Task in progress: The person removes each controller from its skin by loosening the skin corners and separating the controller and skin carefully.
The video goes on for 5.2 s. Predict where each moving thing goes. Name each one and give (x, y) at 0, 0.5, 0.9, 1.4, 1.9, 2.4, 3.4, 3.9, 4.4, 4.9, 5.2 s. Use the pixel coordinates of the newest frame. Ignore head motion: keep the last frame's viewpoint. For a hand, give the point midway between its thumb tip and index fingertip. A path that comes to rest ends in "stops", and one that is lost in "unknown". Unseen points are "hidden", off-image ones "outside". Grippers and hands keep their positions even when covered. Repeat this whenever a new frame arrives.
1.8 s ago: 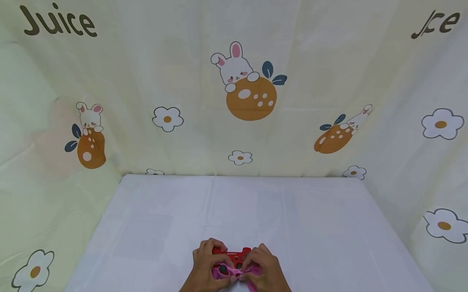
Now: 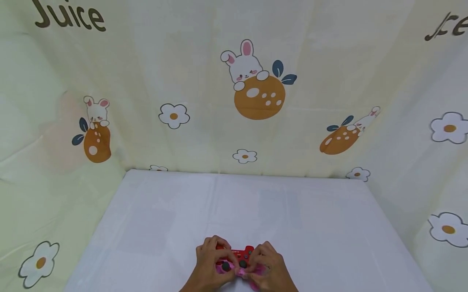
pink silicone controller skin: (239, 272) (239, 269) (239, 269) (229, 266) (221, 266) (219, 266) (218, 267) (221, 271) (223, 269) (233, 268) (234, 269)
left hand: (245, 264) (247, 257) (246, 257) (236, 256) (233, 256) (232, 256) (233, 260) (231, 264) (232, 260) (226, 255) (225, 254)
right hand: (252, 269) (251, 265) (252, 261) (240, 258) (234, 259) (234, 258) (232, 260) (234, 269) (234, 265) (254, 256) (255, 260)

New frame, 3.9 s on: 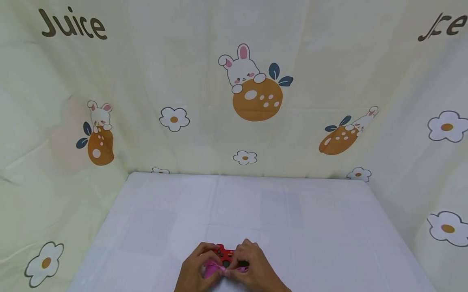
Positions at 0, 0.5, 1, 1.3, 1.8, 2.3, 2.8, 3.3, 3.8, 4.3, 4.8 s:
pink silicone controller skin: (222, 270) (223, 268) (234, 268) (235, 269) (234, 269) (235, 269) (234, 271) (233, 269) (231, 259) stops
left hand: (231, 264) (232, 259) (227, 255) (226, 254) (223, 258) (224, 260) (224, 262) (223, 264) (220, 257) stops
right hand: (234, 268) (235, 265) (254, 256) (256, 260) (261, 266) (262, 267) (261, 268) (263, 270) (262, 262) (264, 266) (264, 270)

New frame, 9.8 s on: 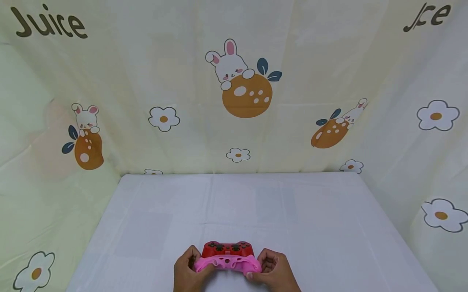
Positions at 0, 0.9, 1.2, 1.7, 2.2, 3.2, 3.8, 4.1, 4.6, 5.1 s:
red game controller: (228, 249) (227, 247) (227, 246) (227, 245) (224, 236) (231, 240) (232, 241) (232, 241) (232, 240) (232, 236)

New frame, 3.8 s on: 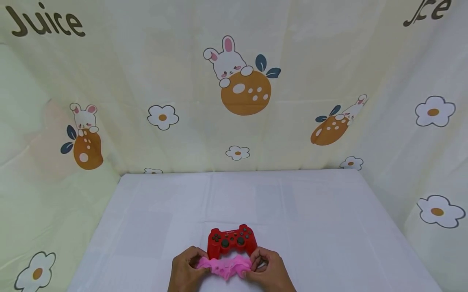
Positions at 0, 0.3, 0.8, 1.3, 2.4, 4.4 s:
left hand: (219, 258) (220, 258) (219, 258) (219, 254) (230, 263) (238, 253)
right hand: (254, 263) (254, 263) (254, 263) (254, 263) (251, 265) (251, 278)

